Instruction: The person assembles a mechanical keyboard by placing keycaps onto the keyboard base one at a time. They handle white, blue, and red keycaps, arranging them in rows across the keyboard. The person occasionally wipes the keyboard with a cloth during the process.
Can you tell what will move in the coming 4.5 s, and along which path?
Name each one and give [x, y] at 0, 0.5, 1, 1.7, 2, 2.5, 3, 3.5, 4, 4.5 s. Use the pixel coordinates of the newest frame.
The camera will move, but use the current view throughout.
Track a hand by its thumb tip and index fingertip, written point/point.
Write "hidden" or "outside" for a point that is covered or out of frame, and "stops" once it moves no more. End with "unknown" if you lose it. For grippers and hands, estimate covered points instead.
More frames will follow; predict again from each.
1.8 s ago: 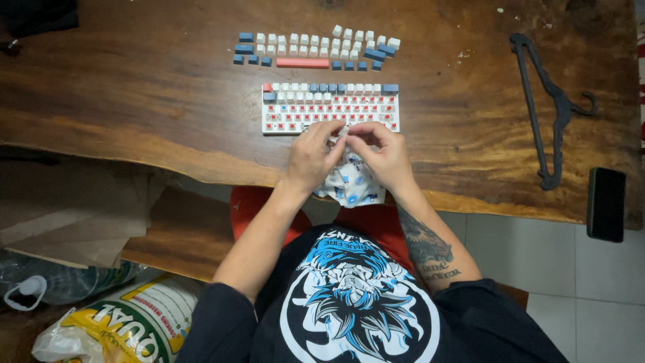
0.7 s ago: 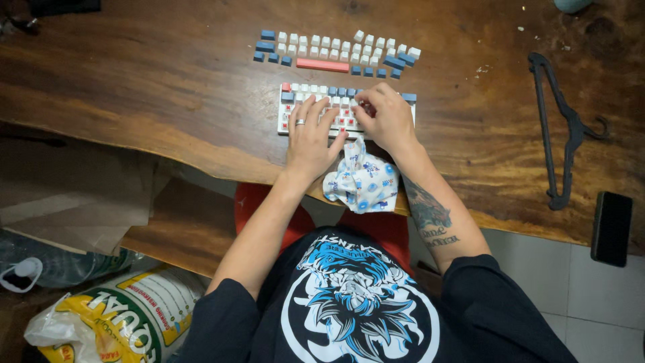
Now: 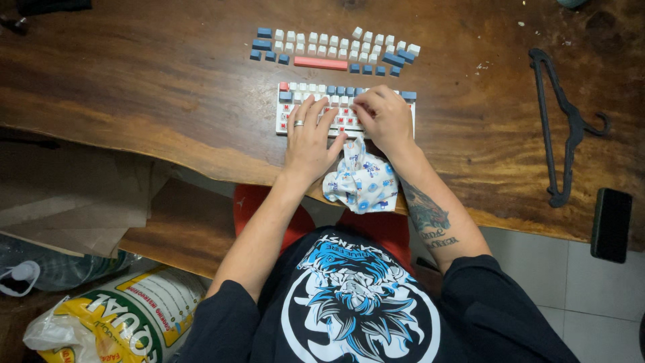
white keycap: [358, 32] [358, 32] [358, 32] [358, 32] [355, 14] [358, 13] [337, 126] [350, 146] stops
left hand: [344, 137]/[335, 110] [343, 139]/[334, 111] [349, 125]/[343, 96] [354, 17]/[353, 13] [350, 14]/[352, 14] [356, 16]/[362, 6] [335, 133]/[338, 121] [346, 150]/[351, 139] stops
right hand: [354, 106]/[357, 101] [359, 114]/[352, 105] [358, 103]/[356, 94] [366, 17]/[368, 14] [359, 15]/[365, 11] [362, 18]/[367, 8] [355, 144]/[367, 141] [357, 156]/[356, 143] [362, 152]/[361, 144] [362, 153]/[365, 148]

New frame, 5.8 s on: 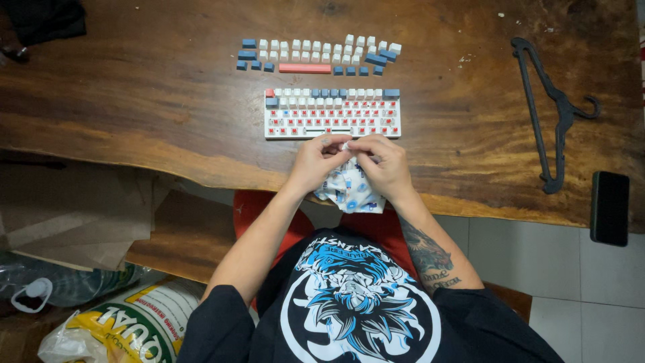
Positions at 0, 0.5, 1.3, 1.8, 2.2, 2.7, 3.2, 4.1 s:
white keycap: [346, 146] [352, 128] [347, 101] [349, 102] [351, 102] [350, 103] stops
left hand: [348, 154]/[350, 139] [348, 133]/[352, 116] [343, 120]/[346, 103] [348, 112]/[347, 100] [346, 104]/[347, 99] [347, 109]/[348, 104] [342, 112]/[340, 105] [344, 108]/[342, 105]
right hand: [359, 152]/[353, 143] [357, 136]/[358, 122] [353, 105]/[353, 100] [355, 100]/[355, 96] [357, 105]/[356, 96] [356, 111]/[355, 105] stops

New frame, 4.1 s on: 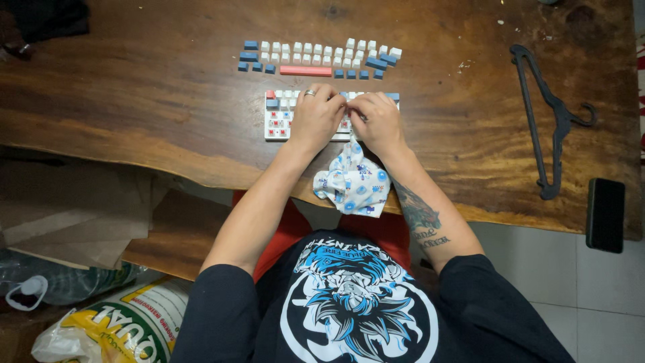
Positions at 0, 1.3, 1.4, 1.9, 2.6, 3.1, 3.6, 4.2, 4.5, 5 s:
white cloth with blue print: [352, 183] [352, 183] [352, 183] [352, 183] [355, 192] [352, 192] [355, 196] stops
white keycap: [351, 42] [353, 30] [352, 27] [355, 26] [348, 159] [348, 152] [351, 159] stops
left hand: [344, 109]/[342, 106] [345, 26]/[347, 29] [347, 28]/[348, 30] [353, 32]/[358, 17] [347, 164]/[350, 153] [346, 158]/[349, 146] [351, 164]/[354, 152] [353, 166]/[353, 152] [352, 164]/[355, 149] [350, 162]/[353, 145]
right hand: [351, 112]/[351, 105] [355, 31]/[358, 27] [353, 33]/[357, 30] [358, 36]/[360, 25] [356, 161]/[359, 155] [355, 166]/[358, 161] [359, 164]/[360, 158] stops

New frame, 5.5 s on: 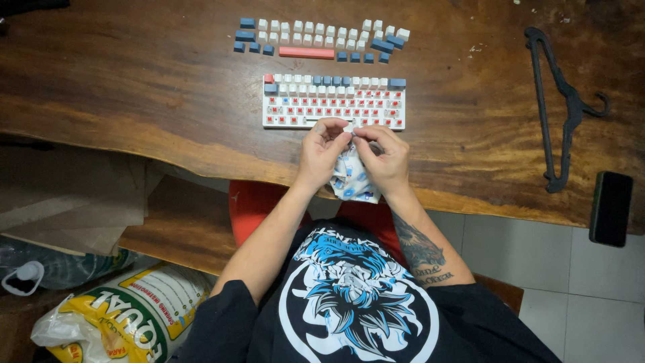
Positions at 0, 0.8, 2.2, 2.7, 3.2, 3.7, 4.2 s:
white cloth with blue print: [354, 173] [353, 172] [351, 172] [351, 172] [351, 171] [351, 170] [356, 151]
left hand: [347, 136]/[345, 124] [346, 139]/[351, 129] [348, 141]/[349, 124] [347, 140]/[351, 123] [347, 137]/[351, 117] [344, 135]/[347, 123] [347, 118]/[348, 111]
right hand: [358, 138]/[359, 129] [360, 138]/[360, 131] [359, 139]/[359, 132] [359, 138]/[358, 132] [362, 138]/[360, 130] [360, 139]/[358, 131] [359, 125]/[357, 105]

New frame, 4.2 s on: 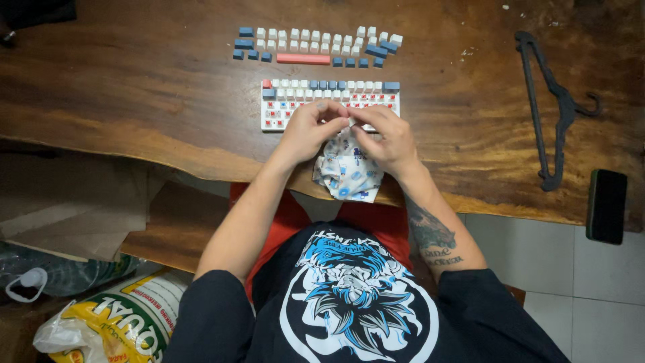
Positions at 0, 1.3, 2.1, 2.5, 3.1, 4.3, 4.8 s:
white keycap: [351, 121] [352, 82] [354, 89] stops
white keycap: [361, 31] [361, 31] [361, 31] [361, 31] outside [343, 108] [334, 135]
left hand: [344, 123]/[346, 117] [348, 88]/[345, 84] [353, 67]/[351, 58] [357, 8]/[354, 4] [363, 12]/[362, 6] [339, 109]/[338, 94] [335, 135]/[333, 122]
right hand: [356, 129]/[353, 110] [356, 89]/[355, 82] [366, 64]/[367, 59] [376, 14]/[376, 6] [368, 14]/[371, 5] [355, 125]/[363, 108] [345, 133]/[352, 133]

